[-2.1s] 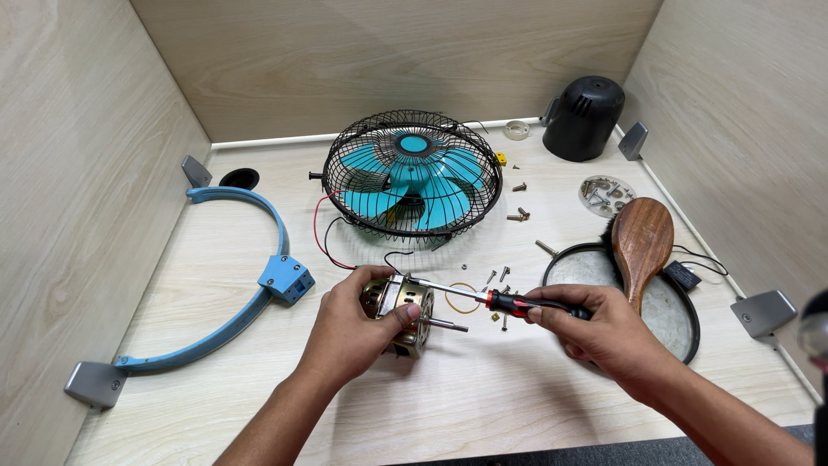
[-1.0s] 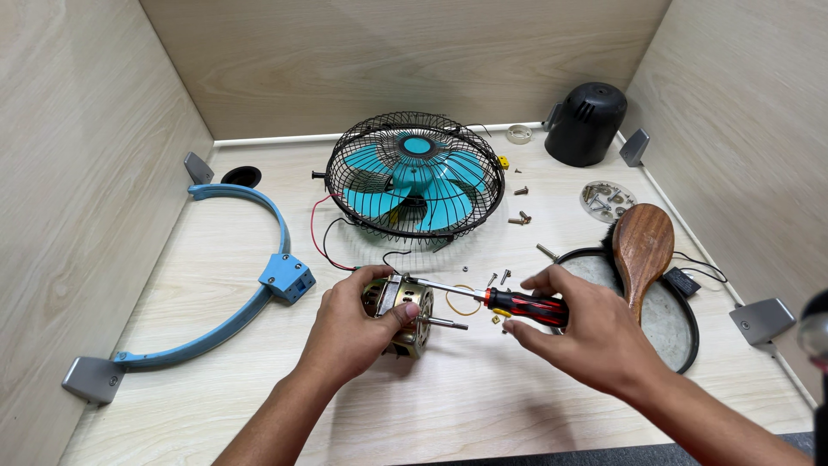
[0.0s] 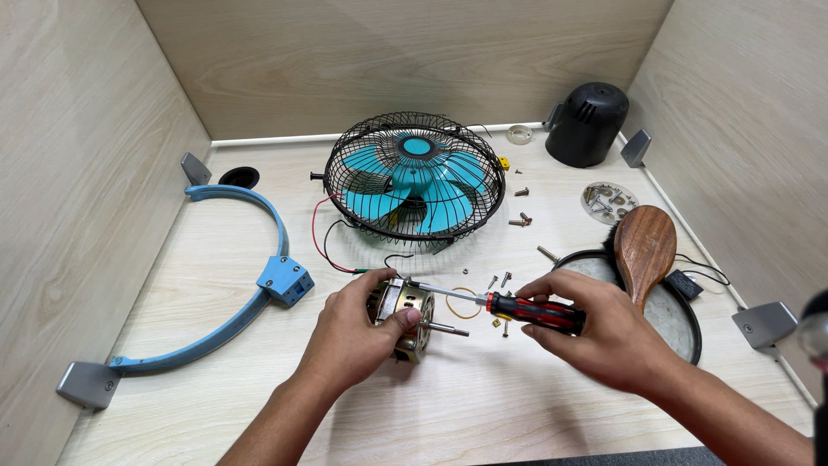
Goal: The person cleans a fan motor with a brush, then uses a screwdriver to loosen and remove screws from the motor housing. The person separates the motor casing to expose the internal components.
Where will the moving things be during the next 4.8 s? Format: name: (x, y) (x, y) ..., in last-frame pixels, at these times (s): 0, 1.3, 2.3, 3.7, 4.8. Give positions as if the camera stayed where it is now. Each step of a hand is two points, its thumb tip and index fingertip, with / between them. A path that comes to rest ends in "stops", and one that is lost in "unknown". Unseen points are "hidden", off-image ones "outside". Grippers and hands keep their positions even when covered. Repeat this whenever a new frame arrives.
right hand: (518, 331)/(518, 296) (525, 332)/(522, 298) (535, 315)/(533, 301) (529, 307)/(532, 297) (535, 308)/(533, 302)

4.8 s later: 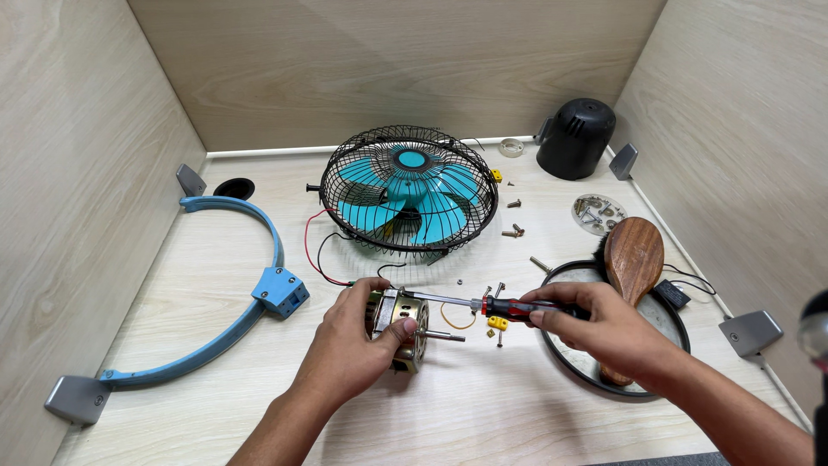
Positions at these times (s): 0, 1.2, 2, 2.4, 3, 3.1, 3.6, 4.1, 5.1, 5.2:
right hand: (529, 317)/(527, 312) (525, 333)/(526, 302) (527, 327)/(532, 308) (527, 339)/(531, 313) (525, 336)/(526, 313) (526, 337)/(531, 312) (523, 331)/(526, 309) (524, 327)/(524, 315) (520, 320)/(522, 304) (519, 327)/(522, 287)

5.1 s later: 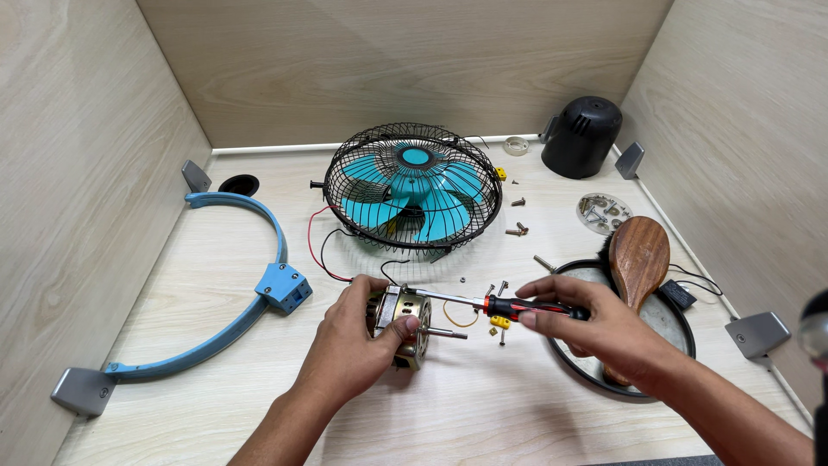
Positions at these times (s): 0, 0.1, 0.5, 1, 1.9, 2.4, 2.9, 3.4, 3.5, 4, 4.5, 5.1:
left hand: (420, 318)/(388, 298) (418, 318)/(378, 289) (422, 319)/(386, 293) (424, 318)/(379, 270) (420, 324)/(383, 290) (419, 323)/(379, 297) (420, 321)/(387, 299) (421, 320)/(384, 290) stops
right hand: (524, 318)/(526, 303) (522, 325)/(526, 286) (520, 328)/(528, 304) (527, 332)/(526, 308) (528, 314)/(517, 312) (530, 301)/(527, 307) (525, 323)/(531, 308) (523, 320)/(526, 310) (524, 323)/(522, 313) (524, 317)/(524, 313) (516, 323)/(523, 306) (525, 310)/(529, 306)

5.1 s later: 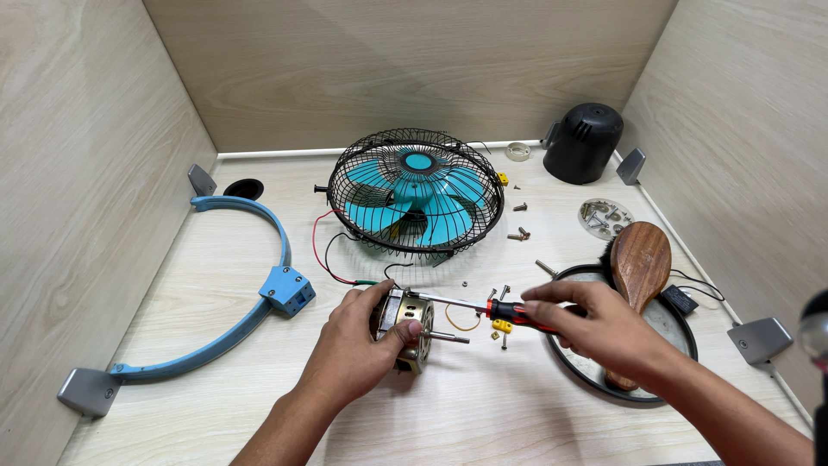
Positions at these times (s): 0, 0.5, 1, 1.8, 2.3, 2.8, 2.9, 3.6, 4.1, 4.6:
right hand: (526, 310)/(531, 306) (520, 333)/(525, 305) (528, 333)/(524, 309) (526, 328)/(533, 306) (542, 308)/(540, 280) (546, 289)/(547, 298) (545, 293)/(546, 286) (555, 276)/(554, 295) (574, 284)/(548, 302) (575, 269)/(557, 269)

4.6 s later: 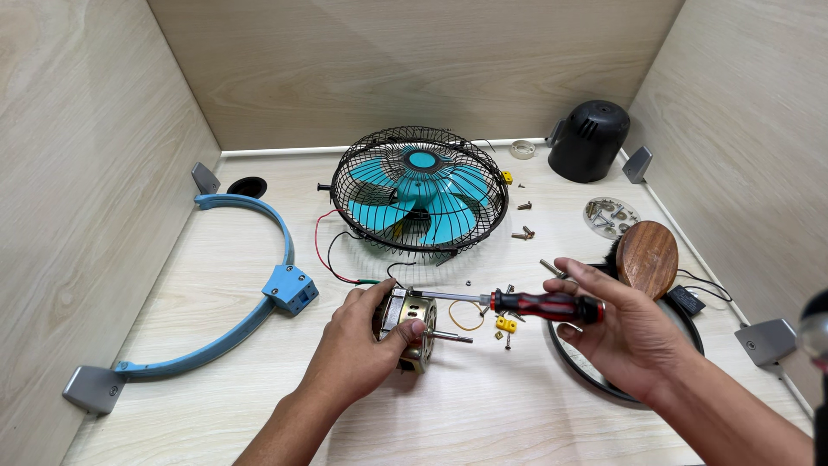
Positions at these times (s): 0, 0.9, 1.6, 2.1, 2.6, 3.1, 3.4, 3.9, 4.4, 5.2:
right hand: (579, 271)/(561, 271) (543, 301)/(548, 280) (553, 281)/(551, 294) (567, 258)/(557, 273) (558, 279)/(554, 291) (564, 269)/(559, 275) (561, 268)/(554, 303) (562, 272)/(560, 270) (557, 265)/(551, 304) (563, 273)/(552, 292)

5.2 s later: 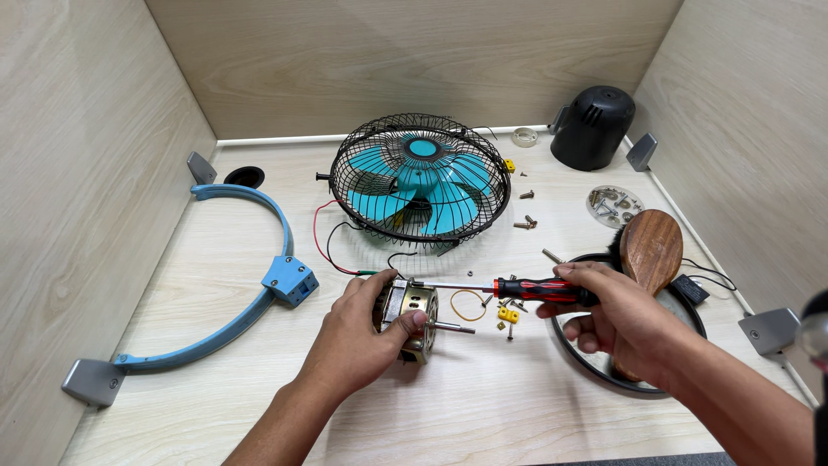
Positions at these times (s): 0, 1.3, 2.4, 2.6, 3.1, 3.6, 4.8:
right hand: (566, 263)/(555, 282) (556, 289)/(555, 267) (558, 276)/(557, 260) (570, 253)/(555, 258) (558, 269)/(553, 269) (561, 263)/(552, 262) (560, 257)/(548, 297)

